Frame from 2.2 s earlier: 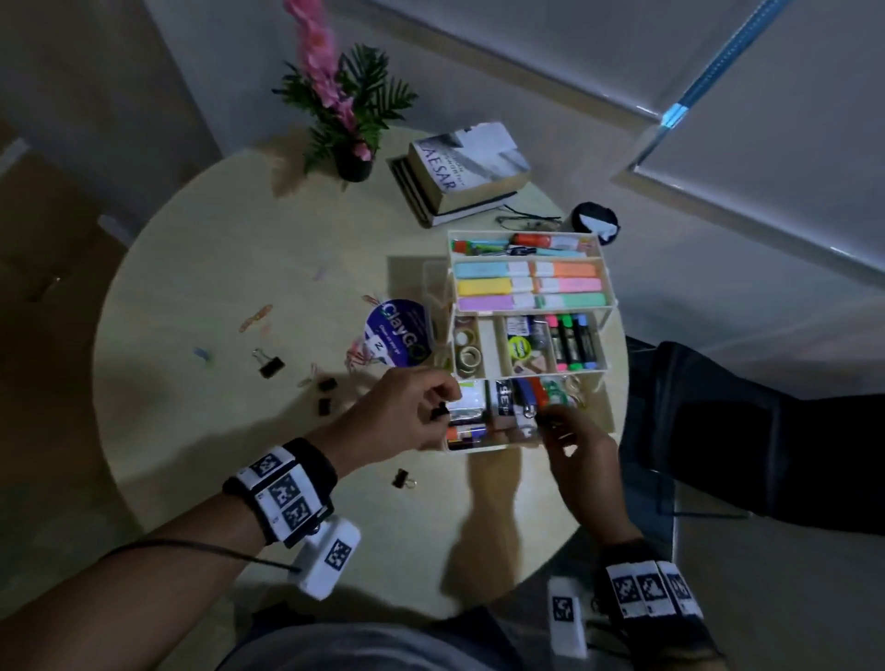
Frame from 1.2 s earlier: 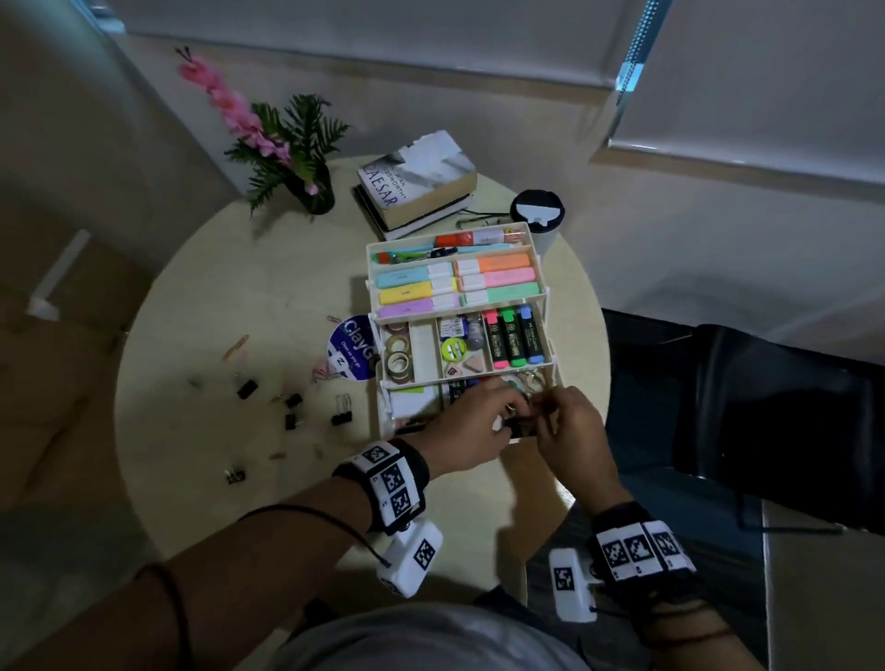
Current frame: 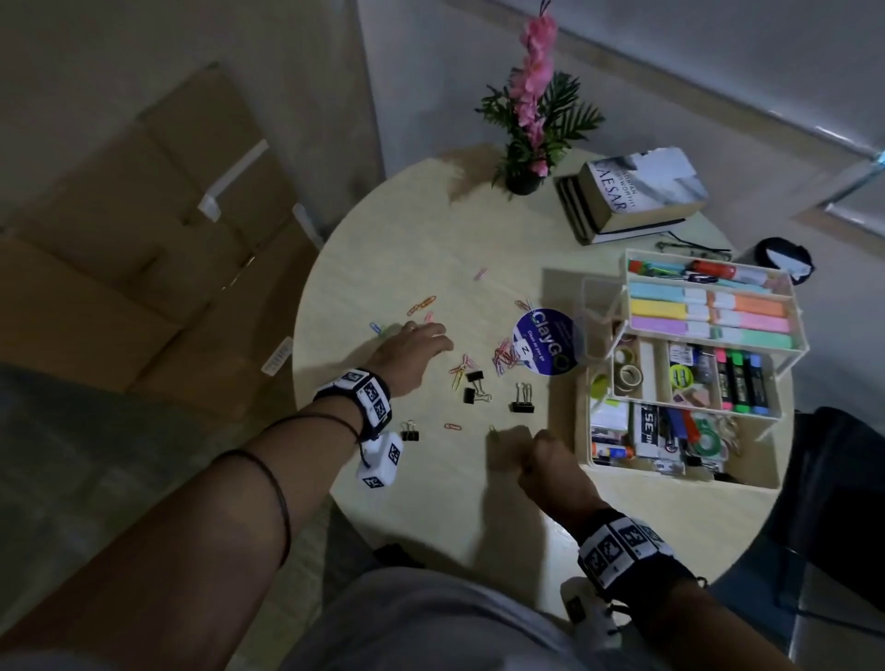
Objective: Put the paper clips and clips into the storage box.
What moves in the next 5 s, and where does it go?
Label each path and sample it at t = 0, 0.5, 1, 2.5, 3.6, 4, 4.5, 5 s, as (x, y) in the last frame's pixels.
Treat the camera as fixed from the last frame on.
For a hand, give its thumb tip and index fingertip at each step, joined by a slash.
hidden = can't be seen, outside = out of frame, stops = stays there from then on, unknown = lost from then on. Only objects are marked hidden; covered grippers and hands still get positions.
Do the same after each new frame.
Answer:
large black binder clip: (521, 404) (525, 405) (524, 405) (726, 465) hidden hidden hidden hidden
black binder clip: (470, 396) (470, 396) (469, 395) (650, 467) (714, 470) hidden hidden hidden
left hand: (406, 359)/(449, 346) (432, 372)/(433, 355) (465, 408)/(468, 383) (685, 486)/(676, 470) (728, 473)/(749, 469) (617, 438)/(634, 437) (419, 437)/(403, 421) (421, 434)/(411, 422)
right hand: (534, 468)/(525, 461) (526, 425)/(521, 412) (515, 421)/(522, 400) (764, 479)/(753, 467) (787, 489)/(764, 462) (683, 467)/(664, 463) (491, 387)/(502, 385) (465, 378)/(483, 367)

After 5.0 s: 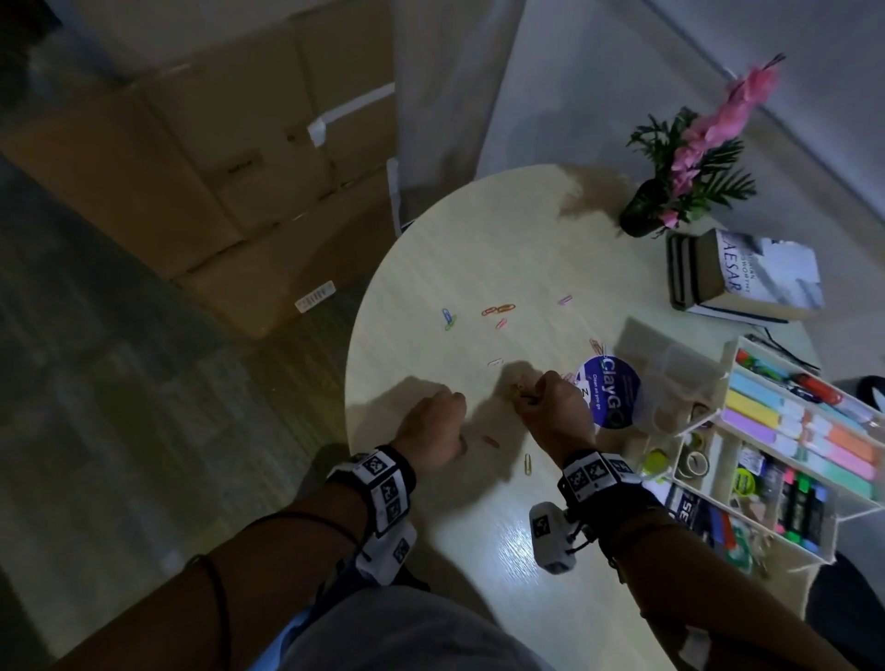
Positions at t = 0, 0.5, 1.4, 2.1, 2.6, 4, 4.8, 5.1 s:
small black binder clip: (526, 396) (547, 419) (775, 598) hidden hidden hidden hidden hidden
black binder clip: (458, 424) (470, 417) (748, 576) (754, 585) hidden hidden hidden hidden
large bunch of colored paper clips: (563, 388) (563, 388) (563, 388) (563, 388) (563, 388) (554, 384) (521, 379) (512, 384)
left hand: (459, 438)/(454, 422) (465, 430)/(476, 416) (766, 600)/(770, 597) (771, 606)/(783, 597) (585, 485)/(600, 487) (520, 424)/(541, 374) (470, 379)/(473, 319) (467, 378)/(471, 321)
right hand: (519, 398)/(539, 393) (541, 428)/(548, 415) (775, 608)/(783, 595) (786, 607)/(778, 594) (657, 548)/(647, 533) (540, 404)/(572, 385) (546, 310)/(579, 290) (526, 332)/(548, 306)

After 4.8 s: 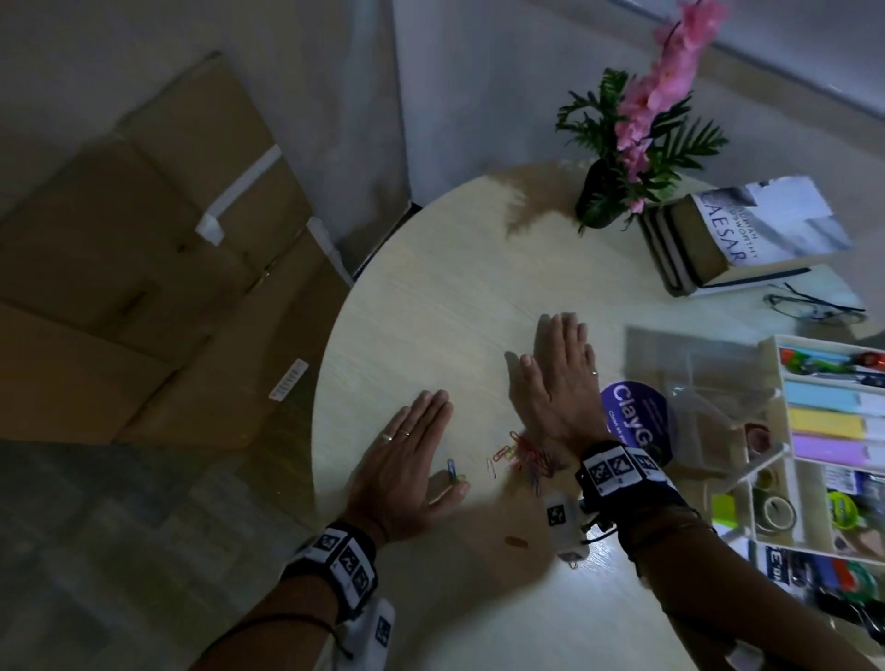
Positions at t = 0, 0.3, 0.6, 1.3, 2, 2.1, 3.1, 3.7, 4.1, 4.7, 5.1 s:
large bunch of colored paper clips: (526, 458) (517, 468) (502, 463) (537, 525) (530, 519) (534, 518) (578, 510) (790, 520) (871, 511) (826, 491) (821, 494)
left hand: (465, 479)/(445, 401) (462, 478)/(444, 403) (468, 480)/(446, 406) (509, 609)/(525, 519) (517, 541)/(548, 488) (520, 525)/(544, 499) (547, 505)/(561, 493) (774, 526)/(782, 512) (859, 509)/(857, 492) (822, 498)/(819, 469) (834, 509)/(839, 468)
right hand: (527, 359)/(557, 320) (513, 396)/(528, 351) (505, 495)/(516, 440) (588, 606)/(595, 616) (533, 559)/(539, 509) (537, 552)/(528, 534) (587, 533)/(589, 527) (800, 555)/(801, 538) (879, 533)/(881, 535) (852, 517)/(848, 518) (832, 510)/(835, 525)

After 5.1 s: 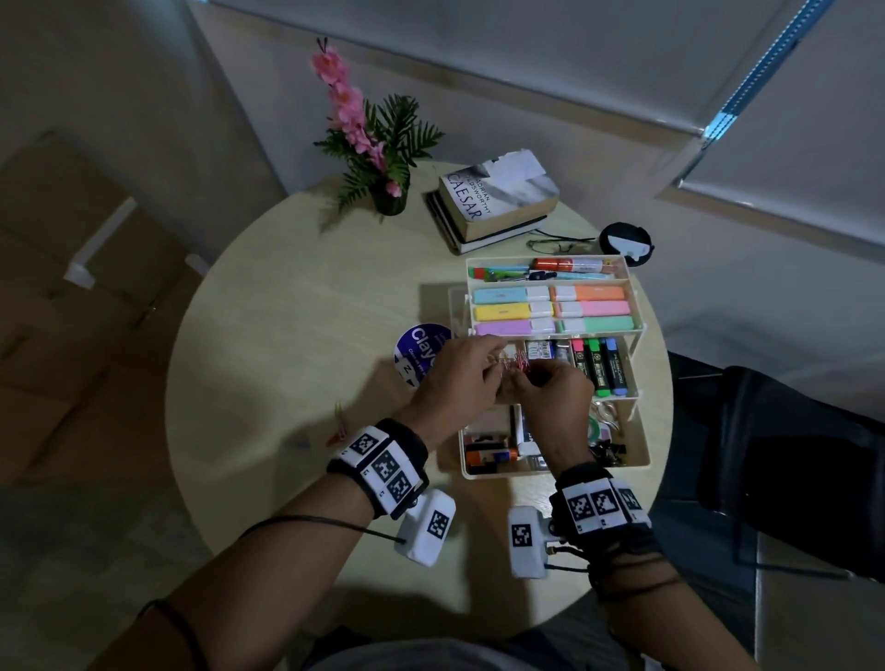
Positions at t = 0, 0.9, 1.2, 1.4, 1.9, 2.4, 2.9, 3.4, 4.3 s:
small bunch of colored paper clips: (336, 433) (336, 433) (336, 433) (346, 445) (344, 448) (341, 433) (338, 416) (367, 427) hidden
left hand: (500, 364)/(505, 337) (295, 455)/(299, 421) (315, 469)/(325, 420) (327, 466)/(347, 442) (336, 471)/(353, 435) (324, 444)/(329, 447) (342, 423)/(347, 421) (366, 437)/(374, 409) (324, 420)/(321, 416)
right hand: (512, 368)/(516, 378) (470, 409)/(457, 392) (407, 436)/(407, 434) (367, 450)/(367, 448) (344, 493)/(353, 438) (355, 453)/(351, 451) (376, 435)/(372, 445) (383, 410)/(360, 419) (412, 461)/(405, 467)

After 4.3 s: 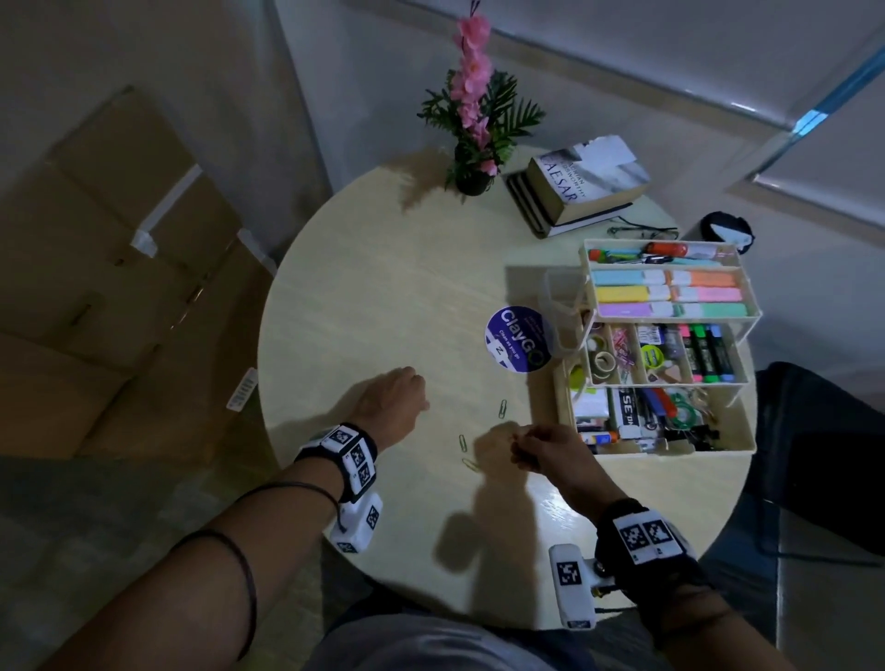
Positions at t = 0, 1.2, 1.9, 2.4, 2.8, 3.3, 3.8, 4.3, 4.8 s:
left hand: (424, 397)/(418, 394) (653, 373)/(660, 365) (571, 387)/(585, 385) (457, 477)/(463, 439) (437, 456)/(439, 461) (452, 444)/(448, 447) (461, 469)/(473, 452) (469, 455)/(468, 450) (468, 450)/(461, 454)
right hand: (521, 440)/(513, 446) (698, 391)/(691, 395) (644, 361)/(638, 361) (581, 420)/(569, 422) (524, 435)/(501, 414) (528, 436)/(516, 432) (515, 432)/(522, 431) (507, 444)/(515, 438) (507, 460)/(510, 452)

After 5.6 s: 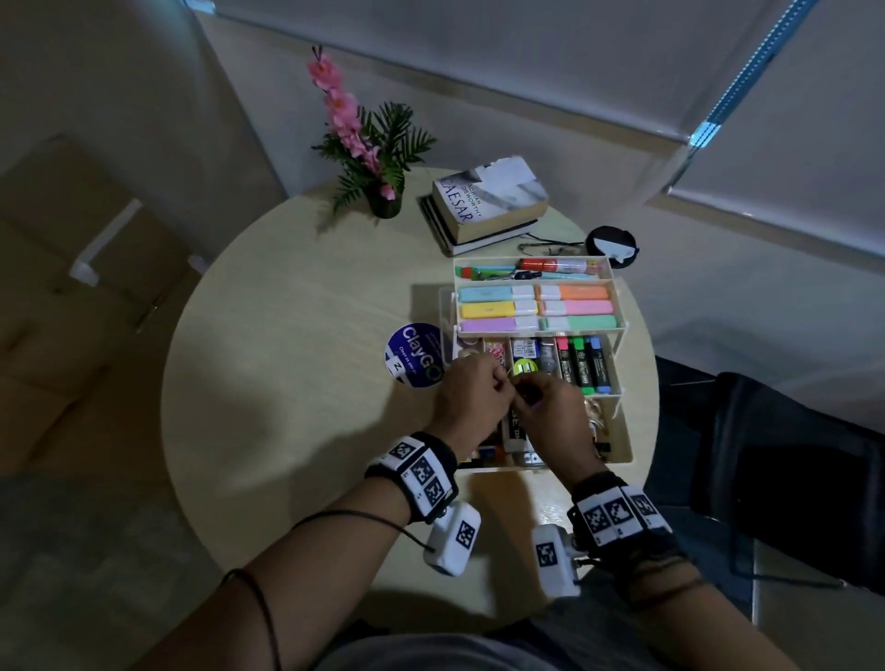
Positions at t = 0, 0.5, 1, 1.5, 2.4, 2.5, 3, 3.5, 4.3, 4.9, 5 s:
tiered plastic storage box: (536, 360) (536, 360) (531, 362) (537, 369) (549, 411) (547, 414) (537, 418) (538, 416) (544, 418) (528, 393) (516, 367)
left hand: (504, 385)/(504, 390) (447, 330)/(448, 348) (437, 313)/(444, 322) (446, 297)/(444, 303) (462, 444)/(483, 354) (460, 453)/(483, 362) (451, 482)/(473, 428) (472, 477)/(493, 418) (479, 470)/(490, 412) (468, 389)/(468, 373) (453, 363)/(452, 347)
right hand: (511, 394)/(508, 386) (611, 331)/(610, 328) (615, 307)/(611, 307) (632, 331)/(627, 332) (622, 435)/(625, 439) (622, 442)/(622, 442) (554, 492)/(557, 494) (552, 473)/(529, 472) (603, 497)/(622, 480) (611, 378)/(595, 384) (598, 352)/(582, 355)

